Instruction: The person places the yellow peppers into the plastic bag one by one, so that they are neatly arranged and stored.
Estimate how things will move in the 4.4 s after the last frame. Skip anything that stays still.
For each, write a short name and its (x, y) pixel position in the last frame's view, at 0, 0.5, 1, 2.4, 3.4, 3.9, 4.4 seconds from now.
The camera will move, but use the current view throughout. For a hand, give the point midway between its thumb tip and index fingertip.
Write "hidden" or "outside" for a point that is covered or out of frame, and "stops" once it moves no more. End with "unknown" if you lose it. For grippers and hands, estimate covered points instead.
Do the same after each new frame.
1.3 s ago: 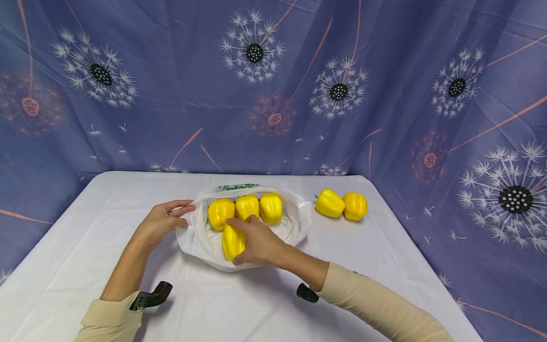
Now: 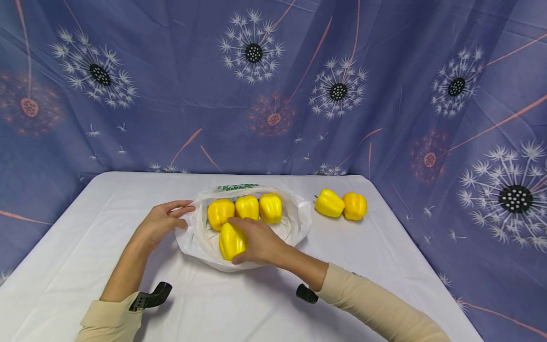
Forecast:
right hand: (229, 242) (232, 242) (232, 242) (232, 241) (243, 230) (261, 222) (281, 216)

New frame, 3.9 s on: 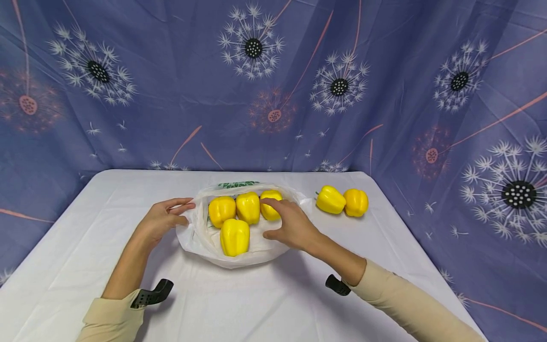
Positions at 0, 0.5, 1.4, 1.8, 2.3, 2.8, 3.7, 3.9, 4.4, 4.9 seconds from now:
right hand: (262, 219) (282, 213) (317, 200) (326, 197) (327, 193) (326, 195) (326, 198) stops

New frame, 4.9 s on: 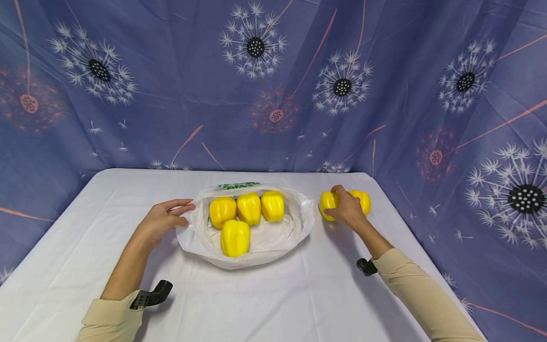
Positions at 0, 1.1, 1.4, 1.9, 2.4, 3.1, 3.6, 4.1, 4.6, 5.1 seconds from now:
yellow bell pepper: (330, 206) (330, 208) (329, 204) (326, 203) (322, 195) (302, 196) (287, 197) (268, 209) (268, 215) (267, 219)
right hand: (331, 201) (333, 208) (331, 204) (329, 203) (323, 195) (300, 196) (284, 198) (268, 210) (267, 216) (268, 221)

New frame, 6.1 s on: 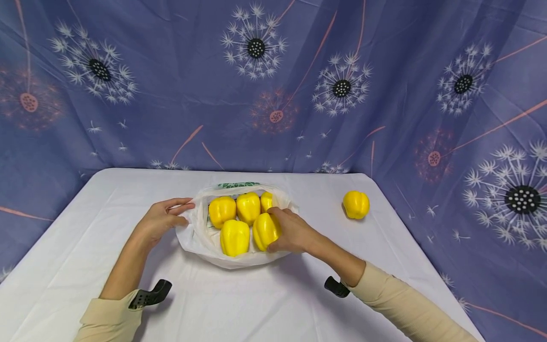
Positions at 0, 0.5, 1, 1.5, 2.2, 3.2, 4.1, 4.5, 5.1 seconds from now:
right hand: (267, 233) (263, 234) (261, 234) (260, 236) (260, 234) (258, 235) (271, 224) (285, 216) (296, 211)

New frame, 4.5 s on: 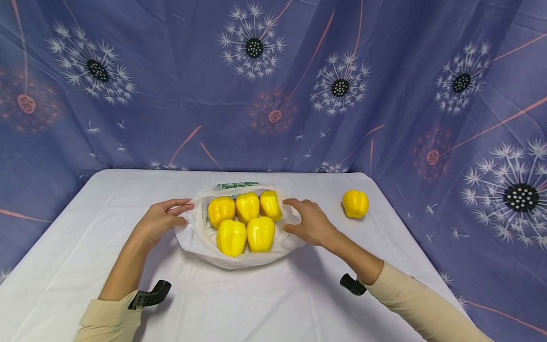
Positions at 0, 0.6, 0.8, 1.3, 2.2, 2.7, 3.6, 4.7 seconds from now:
right hand: (284, 216) (295, 211) (297, 210) (304, 206) (331, 199) (347, 199) (361, 205) (359, 204)

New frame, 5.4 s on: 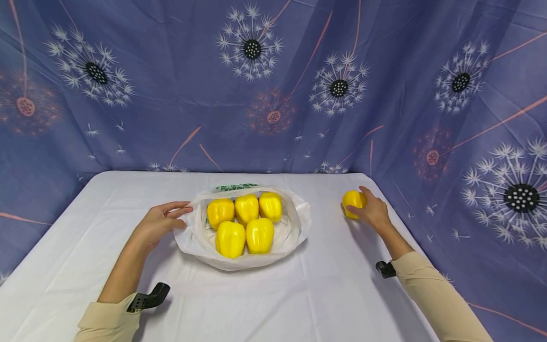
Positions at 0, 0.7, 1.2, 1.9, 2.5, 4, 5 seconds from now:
yellow bell pepper: (354, 204) (353, 204) (353, 205) (355, 205) (355, 206) (332, 212) (327, 217)
right hand: (358, 197) (356, 200) (356, 202) (359, 204) (358, 203) (334, 210) (328, 215)

